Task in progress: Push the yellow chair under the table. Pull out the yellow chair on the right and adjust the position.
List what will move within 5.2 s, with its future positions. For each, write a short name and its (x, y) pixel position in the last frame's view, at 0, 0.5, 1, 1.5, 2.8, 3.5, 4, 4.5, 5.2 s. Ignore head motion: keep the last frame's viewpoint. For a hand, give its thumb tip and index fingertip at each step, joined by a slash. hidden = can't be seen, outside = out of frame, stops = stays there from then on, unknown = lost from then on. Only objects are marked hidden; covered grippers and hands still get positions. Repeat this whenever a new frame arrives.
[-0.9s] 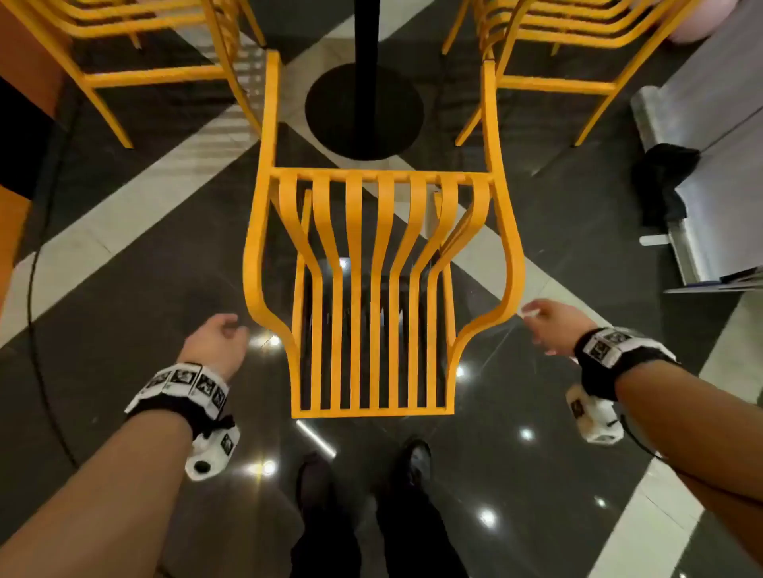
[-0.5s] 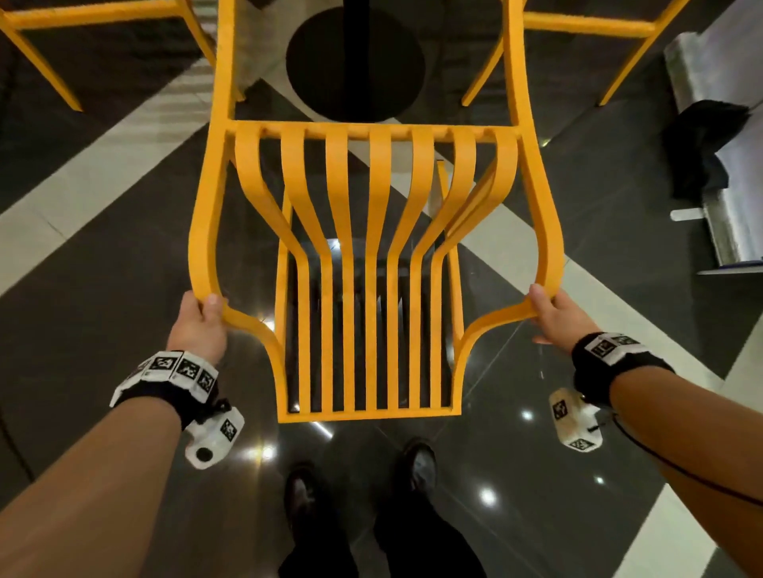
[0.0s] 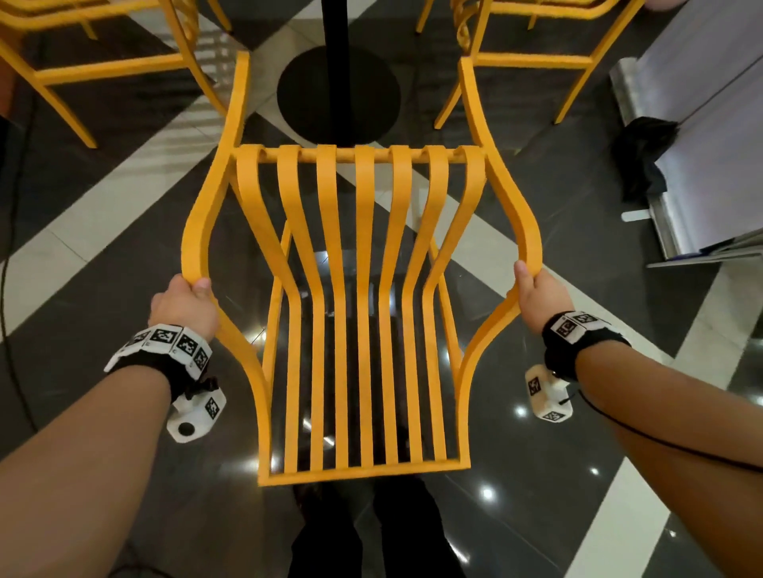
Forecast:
yellow slatted armchair: (364, 298) (363, 323) (369, 303) (381, 291) (337, 30) outside outside (346, 155) (346, 155)
left hand: (199, 277)/(191, 296) (219, 239)/(205, 198) (263, 462)/(239, 432) (280, 469)/(264, 435) (228, 90)/(241, 100) (213, 7)/(222, 0) (219, 5)/outside unknown
right hand: (521, 262)/(523, 290) (545, 174)/(554, 215) (539, 103)/(545, 143) (504, 255)/(527, 267) (520, 90)/(492, 87) outside/(464, 8) (505, 5)/outside unknown

